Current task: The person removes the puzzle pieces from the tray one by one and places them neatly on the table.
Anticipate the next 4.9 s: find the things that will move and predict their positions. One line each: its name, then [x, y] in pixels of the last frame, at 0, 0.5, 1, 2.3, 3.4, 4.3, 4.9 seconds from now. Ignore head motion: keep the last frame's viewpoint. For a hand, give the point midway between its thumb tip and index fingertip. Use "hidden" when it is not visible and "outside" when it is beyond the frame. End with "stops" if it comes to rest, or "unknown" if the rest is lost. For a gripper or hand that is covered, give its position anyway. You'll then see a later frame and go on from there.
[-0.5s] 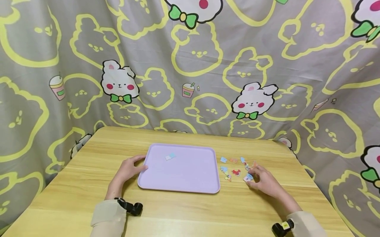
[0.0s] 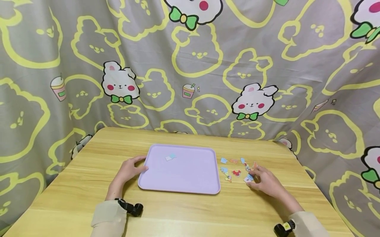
right hand: [250, 180] [239, 175] [220, 169] [181, 165] [171, 163] [173, 163] [169, 162]

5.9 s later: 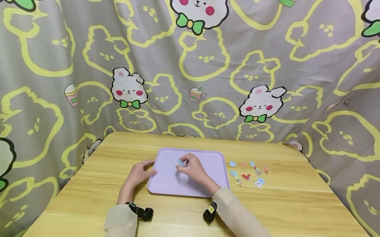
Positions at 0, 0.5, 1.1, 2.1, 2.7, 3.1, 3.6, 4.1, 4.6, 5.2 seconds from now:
light blue and white puzzle piece: [180, 163] [187, 163] [200, 165] [223, 168] [237, 171] [246, 171] [260, 173] [266, 175] [273, 177] [273, 179]
right hand: [177, 165] [184, 166] [197, 168] [222, 169] [237, 171] [246, 172] [261, 174] [267, 176] [274, 177] [273, 181]

